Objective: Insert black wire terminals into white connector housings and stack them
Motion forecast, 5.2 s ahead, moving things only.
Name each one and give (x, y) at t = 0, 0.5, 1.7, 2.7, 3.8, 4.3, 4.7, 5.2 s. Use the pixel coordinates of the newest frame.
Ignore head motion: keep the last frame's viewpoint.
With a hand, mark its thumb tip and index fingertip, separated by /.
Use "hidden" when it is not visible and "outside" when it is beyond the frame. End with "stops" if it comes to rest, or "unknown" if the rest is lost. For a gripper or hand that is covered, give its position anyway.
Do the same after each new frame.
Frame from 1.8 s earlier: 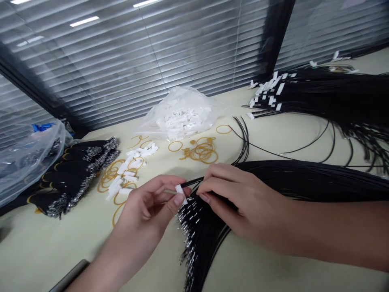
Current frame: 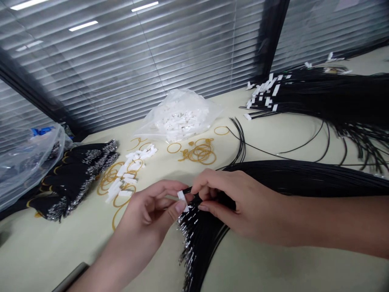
right hand: (208, 201)/(196, 201) (205, 200)/(196, 203) (202, 196)/(201, 203) (204, 203)/(203, 210) (205, 193)/(203, 199) (207, 196)/(206, 202) (206, 196)/(204, 202) (209, 201)/(206, 207)

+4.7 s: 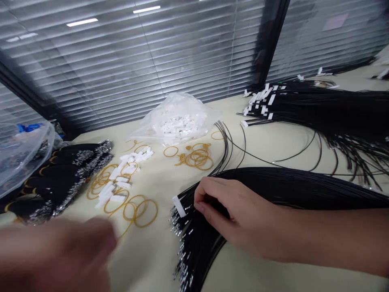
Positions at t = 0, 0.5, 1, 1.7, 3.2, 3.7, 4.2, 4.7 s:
single black wire: (272, 165) (272, 165) (272, 165) (272, 165) (272, 165) (260, 160) (247, 160) hidden
right hand: (203, 204)/(201, 210) (206, 209)/(203, 215) (201, 213)/(201, 220) (205, 217)/(202, 224) unknown

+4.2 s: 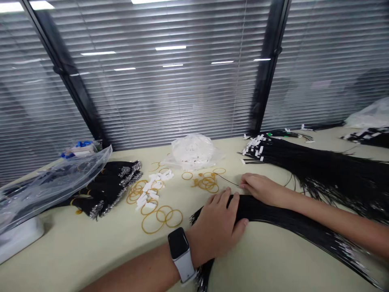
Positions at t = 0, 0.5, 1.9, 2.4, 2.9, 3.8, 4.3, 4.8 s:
white connector housing: hidden hidden (190, 204) (193, 207) (194, 208) (195, 213) (194, 210) (198, 203)
left hand: (248, 220)/(240, 194) (243, 219)/(236, 209) (191, 203)/(196, 204) (195, 209)/(197, 207) (197, 211)/(195, 209) (206, 219)/(195, 215) (203, 216)/(196, 214) (202, 208)/(201, 205)
right hand: (238, 184)/(240, 186) (222, 184)/(220, 188) (215, 245)/(211, 237) (220, 237)/(221, 241) (222, 228)/(219, 238) (222, 214)/(215, 219) (215, 211)/(213, 214) (219, 198)/(217, 203)

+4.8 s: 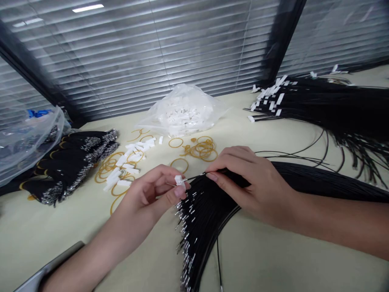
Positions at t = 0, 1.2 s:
white connector housing: (180, 182) (184, 194)
left hand: (187, 188)/(184, 184) (194, 196)/(193, 194)
right hand: (214, 173)/(211, 180) (213, 181)/(212, 188)

